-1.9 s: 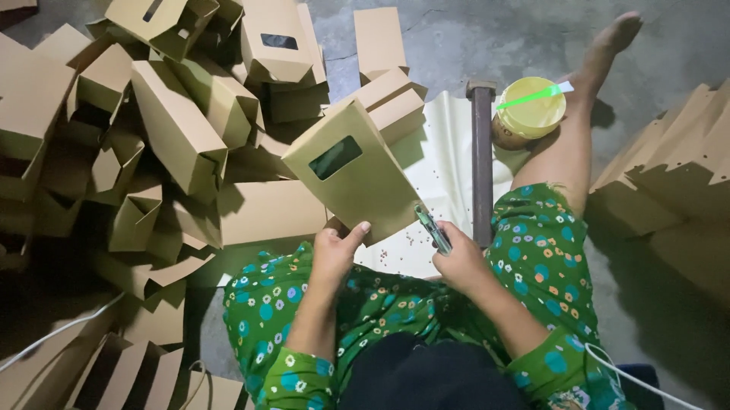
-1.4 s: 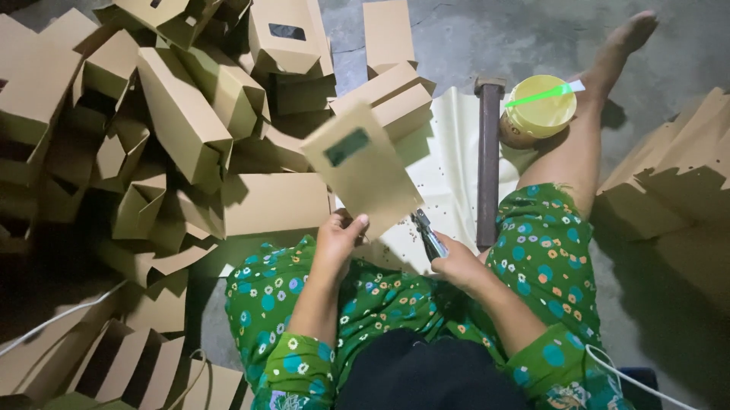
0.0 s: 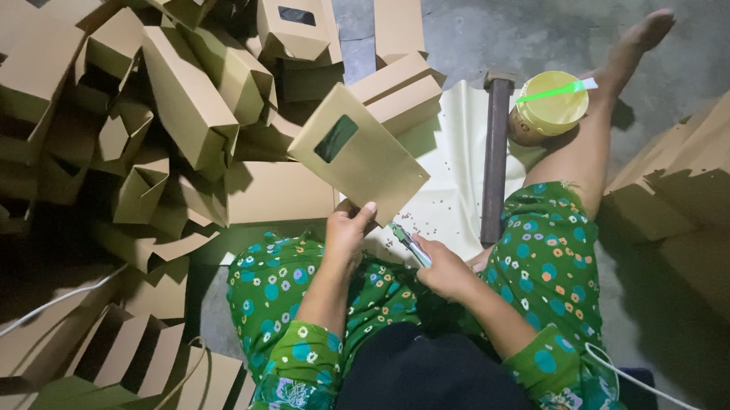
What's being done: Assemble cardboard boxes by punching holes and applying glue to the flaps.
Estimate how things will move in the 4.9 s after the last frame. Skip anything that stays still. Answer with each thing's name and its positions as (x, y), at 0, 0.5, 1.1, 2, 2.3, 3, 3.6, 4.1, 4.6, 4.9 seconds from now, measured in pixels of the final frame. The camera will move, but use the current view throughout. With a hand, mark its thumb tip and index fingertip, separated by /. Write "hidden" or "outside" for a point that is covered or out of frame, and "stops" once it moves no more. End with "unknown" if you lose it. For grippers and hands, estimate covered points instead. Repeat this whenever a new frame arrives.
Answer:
folded cardboard box with window and punched holes: (358, 155) (348, 154) (423, 207) (436, 289) (436, 291) (438, 292) (447, 294) (439, 297) (429, 296) (428, 295)
metal hole punch pliers: (411, 246) (409, 236) (404, 225) stops
left hand: (375, 204)/(369, 202) (363, 201)/(360, 203) (382, 213)/(378, 197) (409, 244)/(406, 226) (407, 249)/(406, 235) (409, 237)/(406, 234) (406, 274)/(397, 274) (399, 272)/(405, 253) (394, 264)/(394, 250) (393, 266)/(396, 250)
right hand: (422, 278)/(416, 237) (421, 264)/(422, 230) (443, 217)/(447, 208) (474, 233)/(477, 194) (485, 213)/(478, 215) (485, 202)/(468, 212) (502, 209)/(473, 217) (505, 221)/(466, 223) (474, 258)/(482, 256) (472, 254)/(483, 258)

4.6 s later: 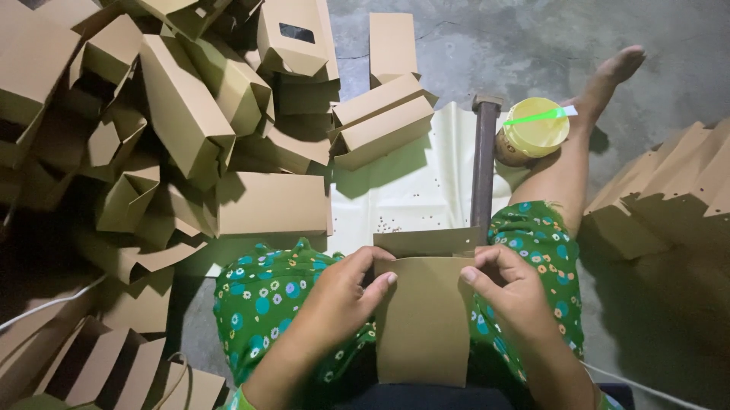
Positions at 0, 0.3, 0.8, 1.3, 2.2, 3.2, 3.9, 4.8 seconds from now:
folded cardboard box with window and punched holes: (424, 310) (423, 309) (423, 314) (422, 318) (421, 323) (407, 194) (355, 184) (354, 176)
metal hole punch pliers: (403, 239) (403, 239) (403, 239) (403, 239) (403, 239) (403, 239) (405, 255) (394, 265)
left hand: (391, 278)/(391, 264) (390, 279)/(393, 264) (391, 279)/(383, 291) (386, 271)/(402, 253) (382, 284)/(388, 237) (382, 271)/(364, 237) (369, 234)/(362, 225) (368, 227)/(364, 222)
right hand: (467, 273)/(475, 271) (465, 269)/(476, 273) (462, 270)/(449, 254) (457, 257)/(442, 243) (458, 288)/(450, 231) (454, 245)/(451, 233) (412, 280)/(421, 253) (408, 295)/(401, 277)

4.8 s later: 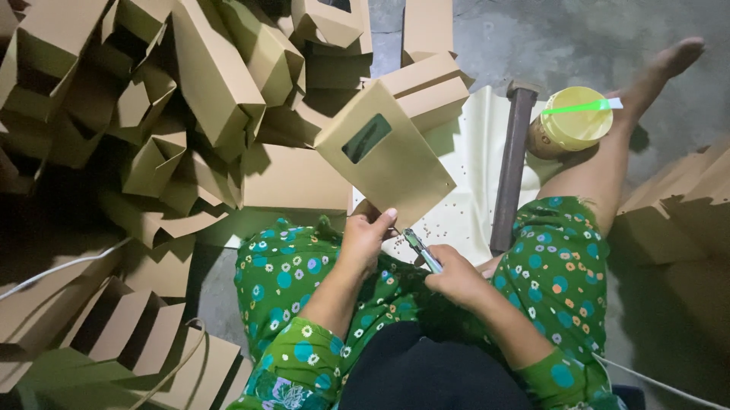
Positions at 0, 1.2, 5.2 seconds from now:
folded cardboard box with window and punched holes: (384, 157) (404, 166) outside
metal hole punch pliers: (422, 252) (429, 252) (455, 231)
left hand: (396, 211)/(391, 206) (406, 200)/(389, 191) (238, 197)/(205, 181)
right hand: (429, 284)/(422, 265) (430, 274)/(430, 262) (660, 231)/(675, 211)

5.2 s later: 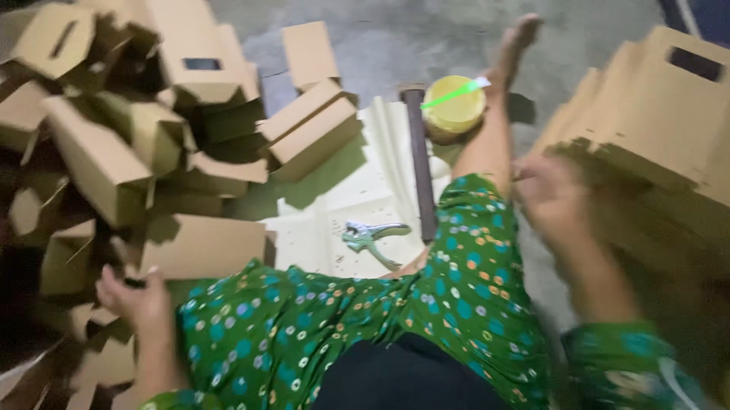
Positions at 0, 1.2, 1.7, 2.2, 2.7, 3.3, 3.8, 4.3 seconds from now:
metal hole punch pliers: (371, 238) (255, 223) (312, 232) (296, 238) (292, 237) (157, 302) hidden hidden
large dark metal bolt: (420, 163) (420, 163) (420, 163) (420, 163) (417, 153) (412, 135) (533, 222) (550, 249)
white work sheet: (359, 199) (359, 199) (357, 175) (354, 188) stops
left hand: (155, 269)/(115, 264) (258, 203)/(258, 190) (319, 219)/(311, 215) (301, 231)/(287, 229) (295, 231)/(286, 231) (183, 286)/(162, 277) unknown
right hand: (531, 186)/(535, 166) (325, 268)/(307, 254) (341, 226)/(329, 208) (320, 254)/(314, 246) (416, 171)/(422, 155) (415, 155)/(422, 128) (551, 274)/(555, 236) (575, 314)/(578, 272)

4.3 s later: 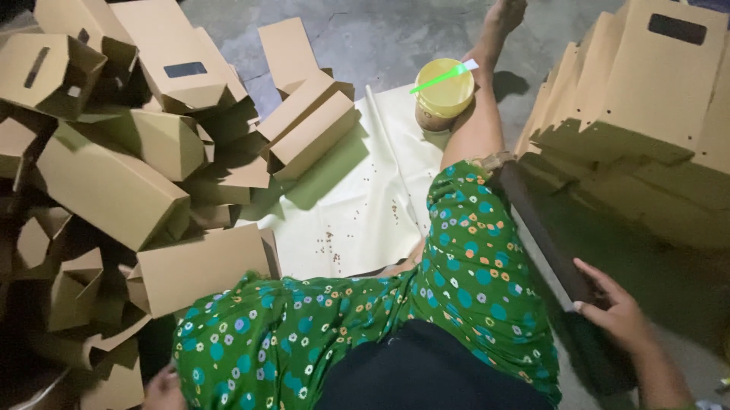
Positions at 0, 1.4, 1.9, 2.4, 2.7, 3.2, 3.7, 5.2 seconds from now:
large dark metal bolt: (543, 245) (349, 117) stops
open cardboard box with window: (313, 136) (313, 136) (339, 101) (347, 55) (347, 55) (347, 55) (347, 55) (325, 19)
left hand: (157, 375)/(158, 369) (284, 253)/(266, 232) (276, 257)/(261, 235) (270, 255)/(260, 234) (272, 254)/(260, 235) (272, 253)/(260, 233) (272, 252)/(259, 231) (285, 263)/(268, 241)
right hand: (577, 306)/(578, 262) (330, 235)/(322, 230) (368, 178)/(363, 170) (309, 233)/(296, 205) (320, 202)/(316, 185) (341, 180)/(346, 159) (327, 192)/(321, 177) (343, 37)/(323, 18)

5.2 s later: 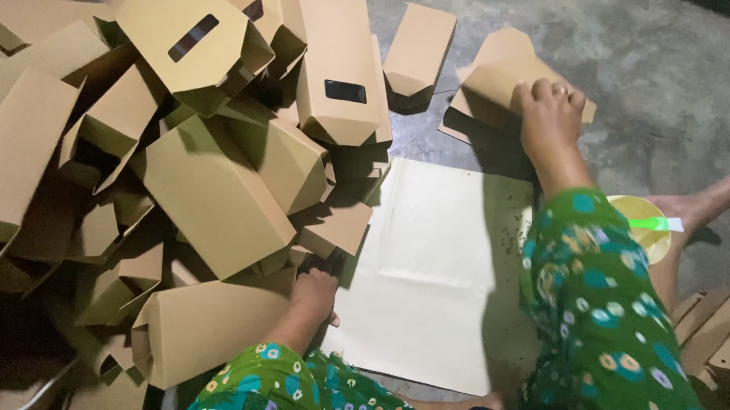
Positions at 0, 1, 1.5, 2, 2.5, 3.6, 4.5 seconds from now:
open cardboard box with window: (525, 91) (414, 312) stops
open cardboard box with window: (490, 68) (487, 94) (454, 333) (454, 333) (454, 333) (421, 399) (389, 346)
plain open cardboard box: (419, 51) (419, 51) (419, 51) (446, 67) hidden (217, 296) (217, 296)
left hand: (338, 328)/(327, 288) (337, 328)/(326, 289) (333, 328)/(328, 294) (335, 329)/(327, 294) (355, 277)/(357, 276) outside (346, 367)/(333, 329)
right hand: (535, 121)/(524, 90) (530, 122)/(522, 106) (417, 110)/(417, 100) (468, 85)/(486, 70) (437, 91)/(478, 15) outside (630, 311)/(614, 304)

